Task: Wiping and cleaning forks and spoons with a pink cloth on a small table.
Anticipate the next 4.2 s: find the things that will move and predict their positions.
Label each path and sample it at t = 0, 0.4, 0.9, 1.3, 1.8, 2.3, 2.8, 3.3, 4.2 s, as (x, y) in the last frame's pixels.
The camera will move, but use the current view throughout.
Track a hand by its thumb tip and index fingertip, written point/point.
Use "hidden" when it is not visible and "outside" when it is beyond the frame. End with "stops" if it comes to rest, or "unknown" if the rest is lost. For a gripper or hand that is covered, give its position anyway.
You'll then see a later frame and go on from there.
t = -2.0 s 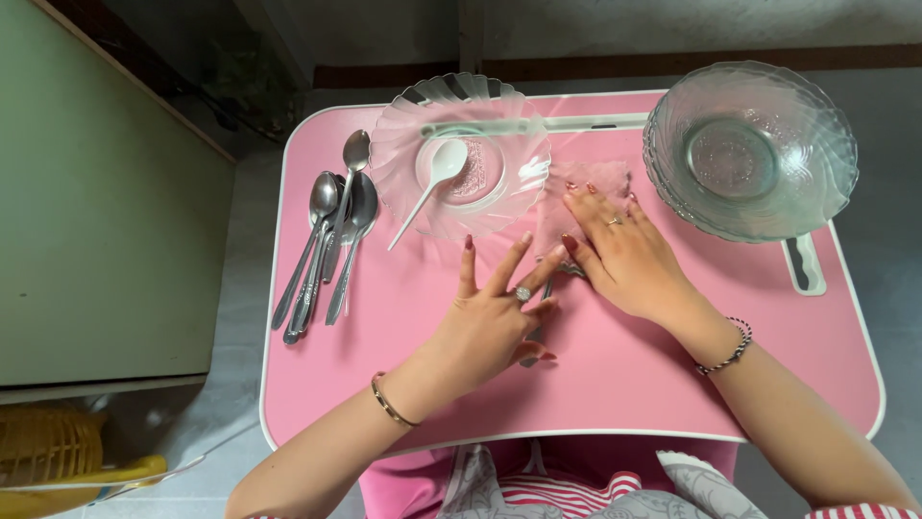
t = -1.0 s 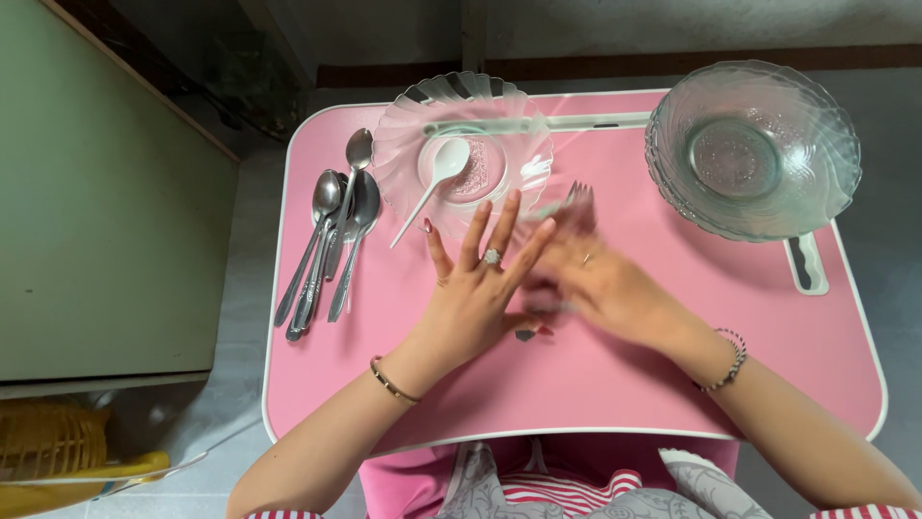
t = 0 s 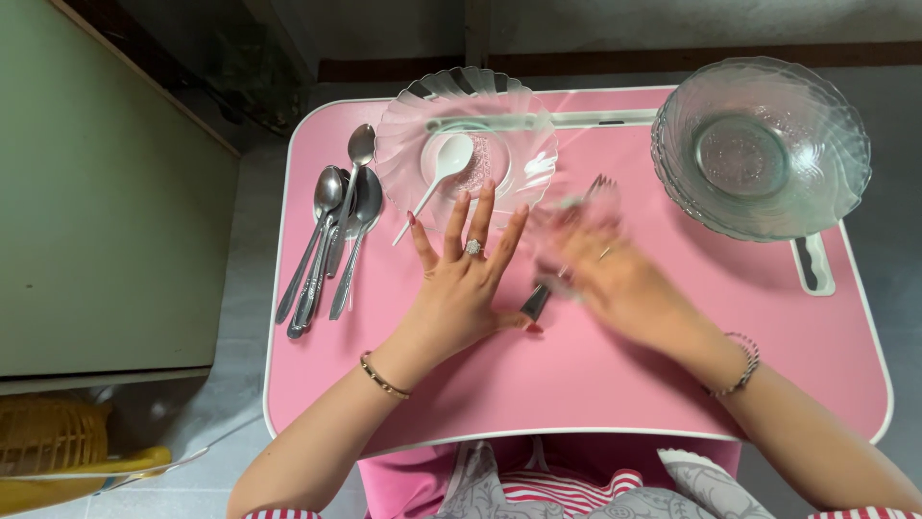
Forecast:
pink cloth: (573, 235) (562, 257) (538, 284) (557, 255) (552, 272) (553, 279) (587, 229) (591, 217) (602, 198)
metal fork: (559, 259) (564, 249) (570, 241) (568, 247) (576, 244) (569, 239) (563, 279) (544, 283) (540, 270)
left hand: (529, 337)/(525, 209) (528, 339)/(512, 199) (515, 307)/(518, 197) (534, 340)/(508, 193) (521, 330)/(531, 209) (522, 339)/(549, 224) (556, 351)/(569, 283) (542, 370)/(535, 316) (520, 291)/(506, 291)
right hand: (561, 281)/(543, 246) (563, 294)/(541, 266) (539, 330)/(516, 303) (578, 291)/(554, 258) (568, 305)/(544, 274) (572, 310)/(543, 279) (592, 260)/(574, 224) (606, 224)/(591, 204) (628, 210)/(622, 188)

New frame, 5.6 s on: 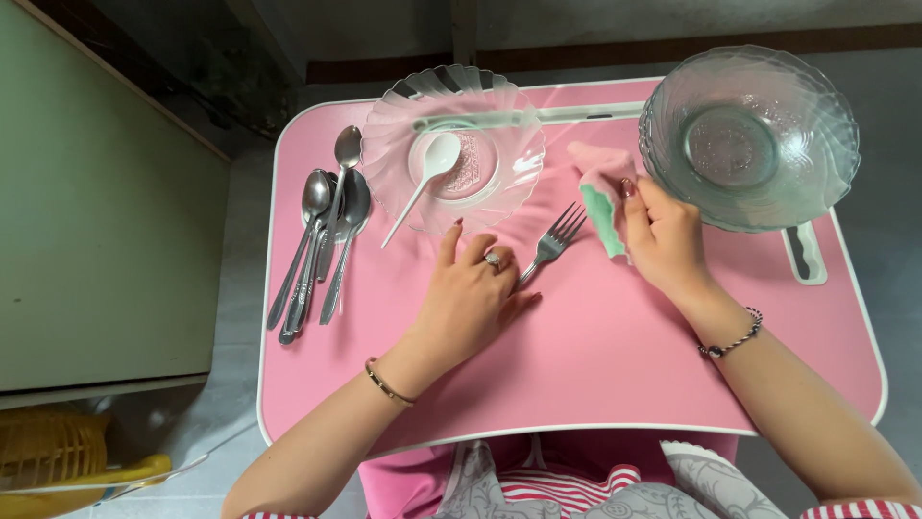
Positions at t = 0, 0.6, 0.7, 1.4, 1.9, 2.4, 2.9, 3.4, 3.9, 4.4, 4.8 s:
pink cloth: (604, 193) (602, 195) (601, 195) (583, 214) (572, 227) (570, 228) (572, 226) (631, 184) (572, 240) (565, 237) (568, 228)
metal fork: (532, 268) (490, 239) (479, 225) (415, 183) (405, 184) stops
small metal spoon: (336, 200) (336, 200) (336, 200) (336, 200) (336, 200) (336, 198) (299, 170) (516, 239) (523, 270) stops
left hand: (533, 295)/(513, 274) (491, 246)/(484, 250) (477, 235)/(470, 239) (417, 177)/(404, 195) (317, 192)/(291, 190) (344, 224)/(325, 234) (294, 192)/(281, 201) (493, 273)/(503, 260) (500, 306)/(511, 286) (504, 316)/(513, 288) (502, 307)/(513, 284)
right hand: (636, 190)/(629, 214) (631, 191)/(618, 191) (632, 193)/(619, 188) (579, 233)/(569, 210) (564, 251)/(548, 224) (565, 250)/(548, 224) (569, 248)/(552, 225) (665, 194)/(645, 208) (558, 273)/(546, 249) (553, 282)/(537, 244) (550, 282)/(536, 235)

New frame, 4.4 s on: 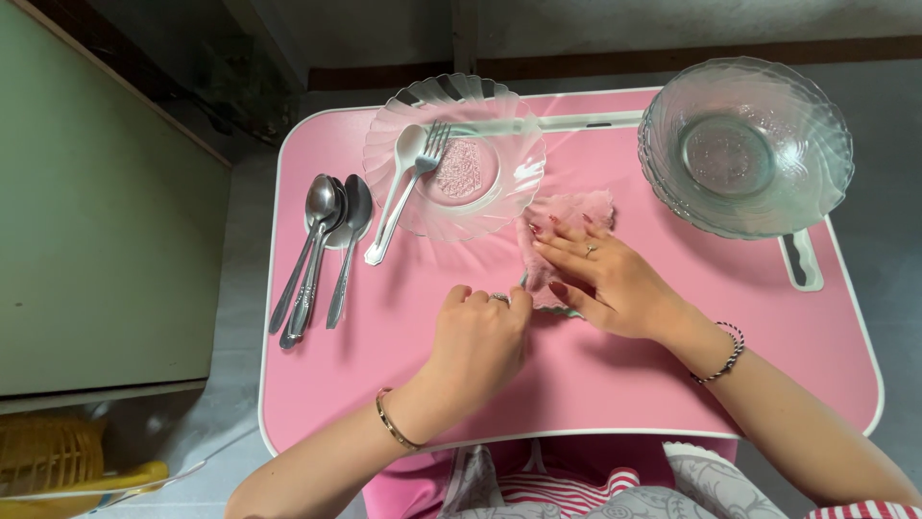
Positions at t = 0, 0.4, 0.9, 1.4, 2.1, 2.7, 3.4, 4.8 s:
pink cloth: (565, 245) (567, 237) (573, 230) (579, 230) (601, 203) (588, 221) (582, 228) (582, 208)
small metal spoon: (523, 281) (524, 276) (527, 271) (530, 269) (517, 271) (522, 270) hidden (560, 254)
left hand: (505, 323)/(513, 295) (503, 314)/(513, 291) (501, 311)/(514, 288) (501, 310)/(518, 287) (497, 288)/(487, 286) (519, 294)/(509, 270) (525, 293)/(524, 270) (540, 319)/(540, 298)
right hand: (553, 289)/(537, 252) (550, 289)/(536, 243) (558, 292)/(542, 241) (544, 320)/(544, 231) (607, 228)/(595, 211) (576, 261)/(567, 213) (566, 278)/(557, 229) (606, 232)/(597, 202)

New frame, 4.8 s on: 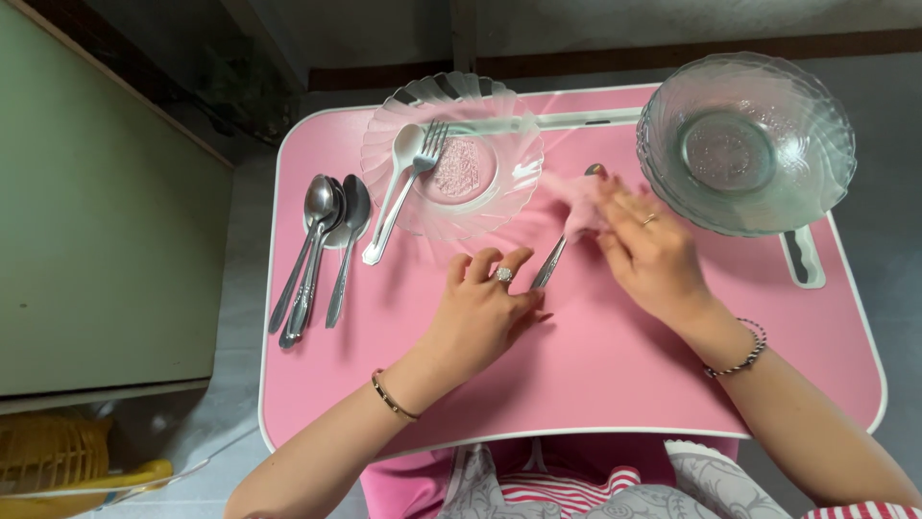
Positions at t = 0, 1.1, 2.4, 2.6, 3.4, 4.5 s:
pink cloth: (581, 205) (587, 211) (582, 212) (582, 211) (578, 213) (572, 230)
small metal spoon: (558, 251) (562, 276) (523, 265) (513, 259) (518, 291) (525, 303)
left hand: (539, 317)/(538, 295) (536, 345)/(552, 320) (510, 290)/(516, 300) (506, 291)/(512, 296) (527, 282)/(511, 285) (524, 292)/(513, 286)
right hand: (605, 228)/(595, 199) (580, 243)/(576, 225) (595, 232)/(589, 222) (594, 229)/(589, 210) (580, 245)/(578, 227) (572, 261)/(568, 243)

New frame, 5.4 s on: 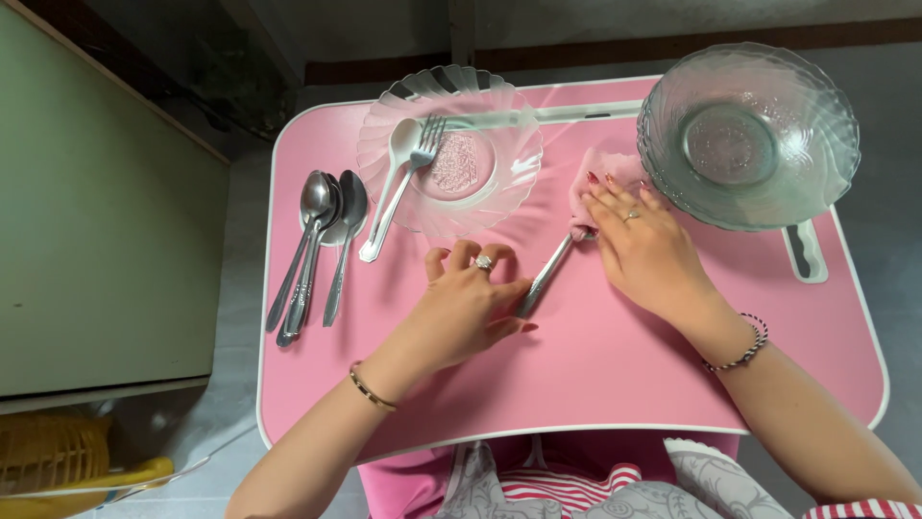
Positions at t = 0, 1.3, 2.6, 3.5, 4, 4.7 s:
pink cloth: (605, 192) (596, 184) (603, 186) (582, 208) (574, 221) (570, 220)
small metal spoon: (555, 259) (543, 280) (422, 206) stops
metal tablespoon: (300, 251) (300, 251) (300, 251) hidden hidden (300, 229)
left hand: (518, 331)/(522, 291) (527, 350)/(527, 295) (411, 219)/(398, 231) (336, 229)/(317, 235) (338, 225)/(316, 224) (317, 240)/(293, 243)
right hand: (600, 231)/(583, 200) (605, 214)/(593, 185) (608, 201)/(602, 171) (577, 245)/(566, 227) (569, 262)/(555, 245) (564, 258)/(552, 240)

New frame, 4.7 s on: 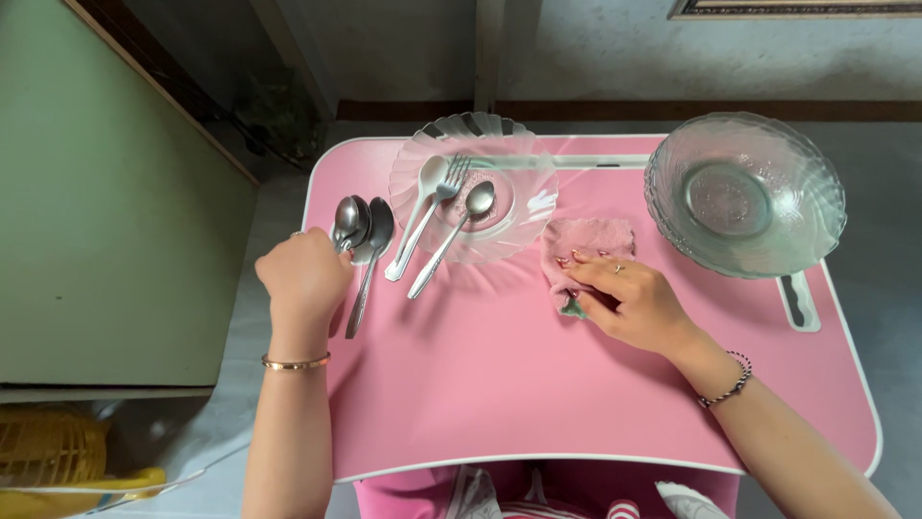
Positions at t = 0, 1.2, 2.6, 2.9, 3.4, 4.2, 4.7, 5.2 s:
pink cloth: (585, 257) (586, 258) (588, 256) (599, 256) (584, 292) (589, 269) (575, 276) (590, 269)
metal tablespoon: (334, 248) (333, 254) (332, 214) (508, 281) (517, 301) (556, 315) (538, 314) hidden
left hand: (347, 260)/(324, 260) (356, 249)/(340, 246) (343, 209)/(329, 210) (504, 281)/(503, 285) (523, 306)/(530, 301) (547, 356)/(568, 324) (574, 382)/(581, 330) (558, 364)/(569, 350)
right hand: (577, 292)/(567, 274) (581, 290)/(567, 273) (582, 289)/(573, 273) (615, 262)/(601, 254) (613, 280)/(577, 262) (573, 300)/(560, 263) (573, 302)/(555, 278) (588, 289)/(573, 273)

